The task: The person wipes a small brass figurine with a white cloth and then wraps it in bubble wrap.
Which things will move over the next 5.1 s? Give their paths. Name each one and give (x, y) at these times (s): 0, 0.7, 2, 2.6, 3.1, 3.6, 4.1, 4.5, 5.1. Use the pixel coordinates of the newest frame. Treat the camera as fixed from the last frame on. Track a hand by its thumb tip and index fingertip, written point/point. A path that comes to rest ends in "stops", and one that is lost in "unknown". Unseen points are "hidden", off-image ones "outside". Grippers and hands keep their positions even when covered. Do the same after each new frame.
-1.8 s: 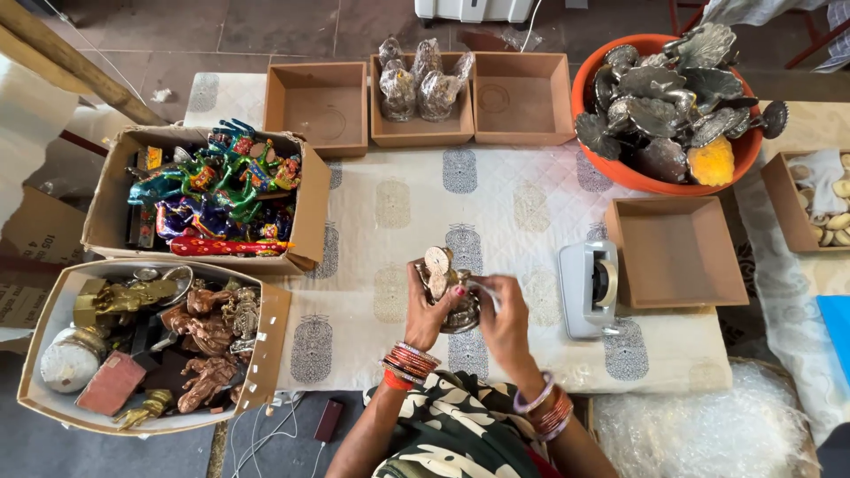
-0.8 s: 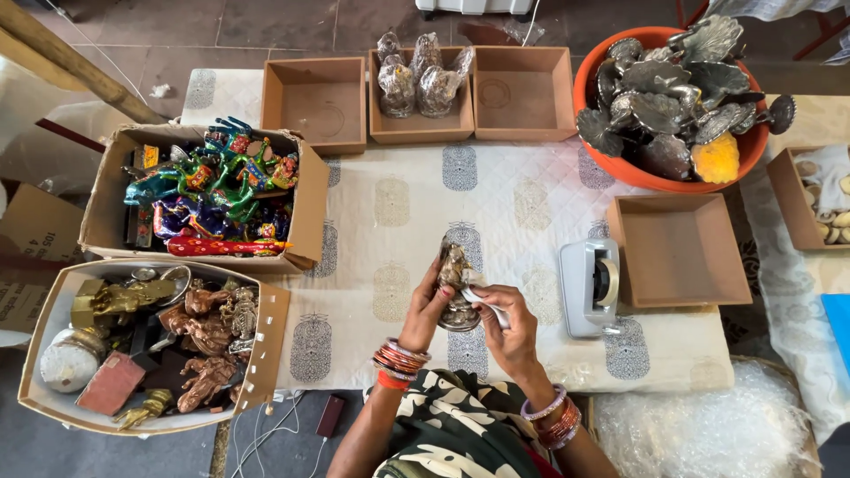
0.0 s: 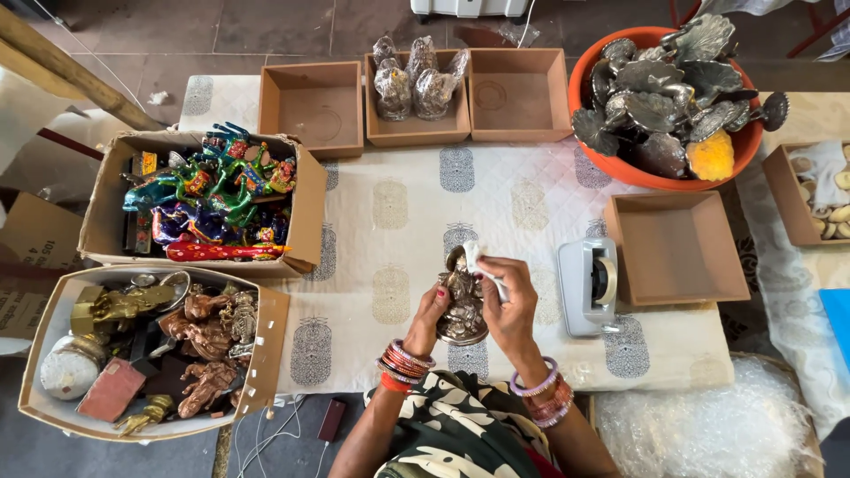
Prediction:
small brass figurine: (461, 297) (455, 296) (454, 295) (451, 289) (452, 295) (455, 293) (447, 285) (440, 284) (435, 281)
white cloth: (479, 264) (465, 272) (474, 305) (470, 292) (471, 292) (467, 293) (458, 304) (456, 297) (449, 298)
left hand: (440, 290)/(447, 283) (437, 281)/(463, 279) (435, 284)/(456, 285) (431, 279)/(449, 269) (436, 288)/(452, 272) (452, 294)/(451, 268) (445, 287)/(441, 261) (431, 284)/(431, 264) (419, 281)/(421, 261)
right hand: (481, 275)/(481, 265) (475, 301)/(465, 288) (481, 311)/(477, 295) (482, 308)/(476, 293) (481, 310)/(477, 297) (490, 309)/(473, 295) (470, 313)/(465, 306) (467, 313)/(460, 301) (466, 310)/(457, 303)

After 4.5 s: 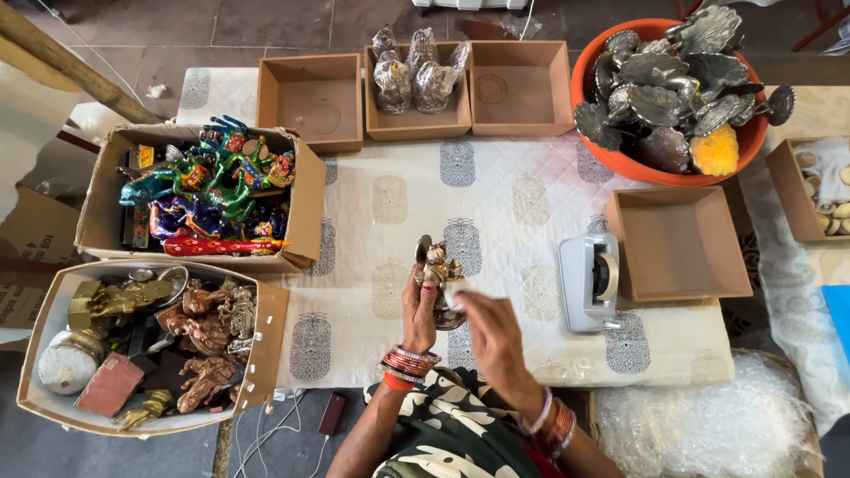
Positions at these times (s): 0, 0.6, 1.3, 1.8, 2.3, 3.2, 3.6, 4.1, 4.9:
white cloth: (456, 293) (449, 294) (463, 294) (469, 299) (449, 317) (472, 288) (473, 290) (478, 291) (481, 297)
right hand: (467, 310)/(459, 298) (466, 307)/(456, 300) (482, 299)/(471, 292) (487, 308)/(469, 300) (457, 335)/(446, 329) (487, 291)/(471, 287) (489, 287)/(477, 283) (496, 301)/(480, 295) (494, 308)/(480, 300)

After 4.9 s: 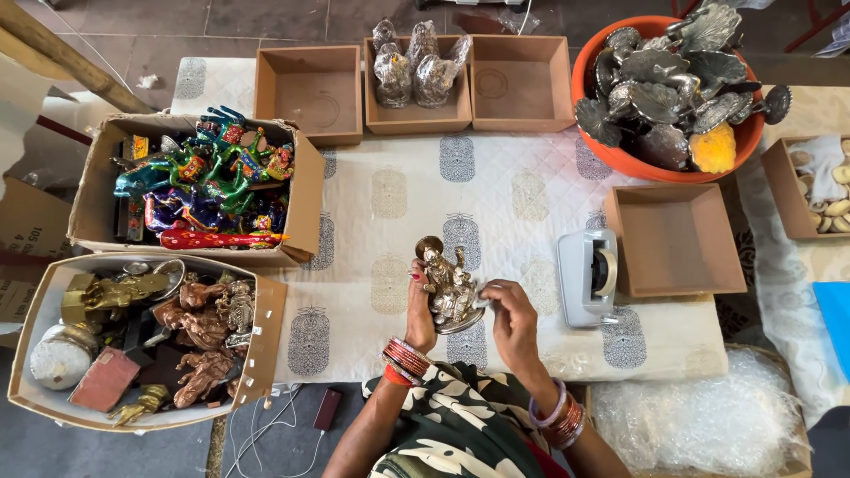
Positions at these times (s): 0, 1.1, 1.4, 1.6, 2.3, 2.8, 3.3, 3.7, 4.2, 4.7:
white cloth: (481, 293) (460, 316) (466, 308) (476, 298) (464, 313) (465, 307) (473, 299) (461, 310) (457, 314) (458, 303)
left hand: (415, 277)/(418, 257) (420, 266)/(436, 264) (424, 268)/(438, 267) (429, 270)/(444, 276) (430, 271)/(442, 269) (419, 267)/(453, 272) (424, 273)/(452, 263) (450, 288)/(453, 266) (442, 295)/(443, 259) (437, 279)/(450, 261)
right hand: (494, 304)/(481, 296) (467, 323)/(458, 323) (489, 315)/(480, 311) (496, 297)/(486, 288) (476, 314)/(464, 312) (487, 312)/(474, 309) (489, 306)/(476, 299) (479, 317)/(462, 311) stops

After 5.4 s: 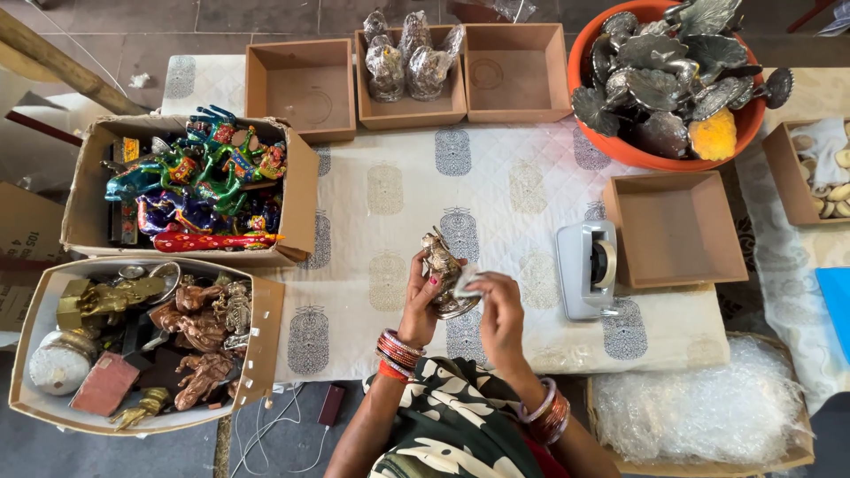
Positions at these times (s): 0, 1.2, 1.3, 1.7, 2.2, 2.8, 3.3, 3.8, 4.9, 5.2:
white cloth: (466, 283) (472, 279) (462, 280) (445, 267) (456, 264) (455, 277) (449, 269) (443, 270) (444, 262) (441, 269)
right hand: (486, 292)/(473, 285) (483, 283)/(471, 270) (482, 290)/(469, 277) (449, 290)/(447, 271) (453, 282)/(453, 266) (460, 299)/(457, 283) (459, 296)/(452, 281) (455, 295)/(447, 285) (464, 283)/(458, 277) (468, 293)/(459, 288)

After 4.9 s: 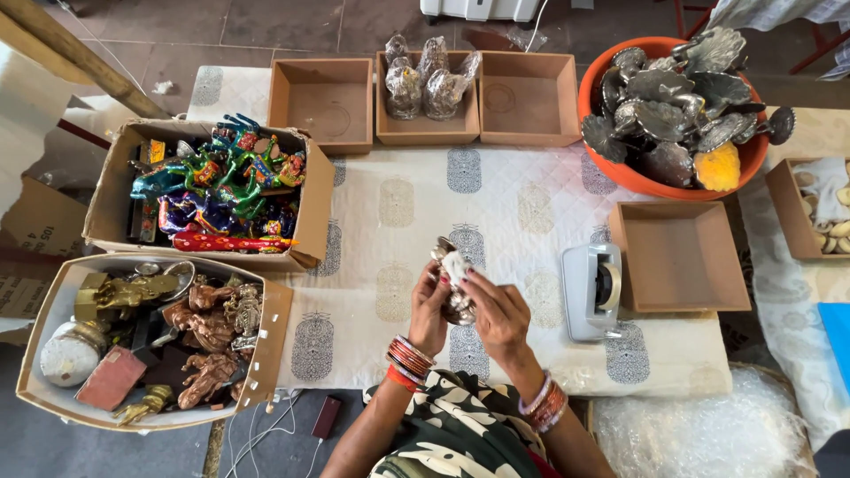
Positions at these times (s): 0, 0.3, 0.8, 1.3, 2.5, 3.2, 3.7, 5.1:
small brass figurine: (453, 284) (449, 285) (456, 298) (457, 300) stops
white cloth: (456, 267) (451, 275) (467, 283) (468, 287) (466, 272) (474, 291) (477, 297) (476, 278)
left hand: (446, 278)/(446, 256) (442, 280)/(444, 259) (447, 286)/(457, 266) (449, 287)/(459, 264) (445, 283)/(459, 271) stops
right hand: (474, 289)/(469, 283) (477, 300)/(469, 294) (484, 291)/(478, 273) (487, 297)/(479, 281) (477, 292)/(474, 278) (490, 305)/(478, 286) stops

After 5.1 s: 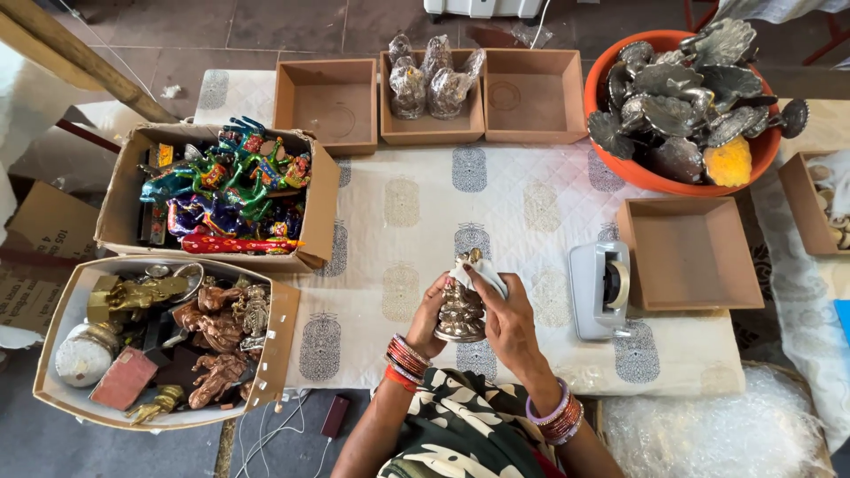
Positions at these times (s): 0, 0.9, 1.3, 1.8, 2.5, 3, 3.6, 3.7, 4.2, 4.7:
small brass figurine: (461, 301) (456, 282) (463, 285) (459, 284) (454, 281) (461, 286) (463, 286) (452, 280) (450, 281) (444, 282)
white cloth: (475, 275) (484, 275) (484, 264) (475, 265) (468, 281) (478, 270) (480, 265) (462, 287) (453, 298) (459, 290)
left hand: (450, 284)/(463, 271) (431, 277)/(448, 255) (451, 286)/(455, 260) (450, 286)/(452, 260) (448, 286)/(447, 259) (451, 286)/(453, 261) (452, 289)/(452, 262) (442, 291)/(443, 260) (431, 280)/(448, 263) (420, 278)/(445, 272)
right hand: (488, 298)/(471, 269) (490, 295)/(479, 273) (488, 281)/(481, 261) (480, 283)/(473, 261) (468, 305)/(464, 284) (486, 283)/(480, 269) (486, 285)/(479, 269) (470, 309)/(463, 294) (466, 312)/(456, 302) (472, 308)/(465, 293)

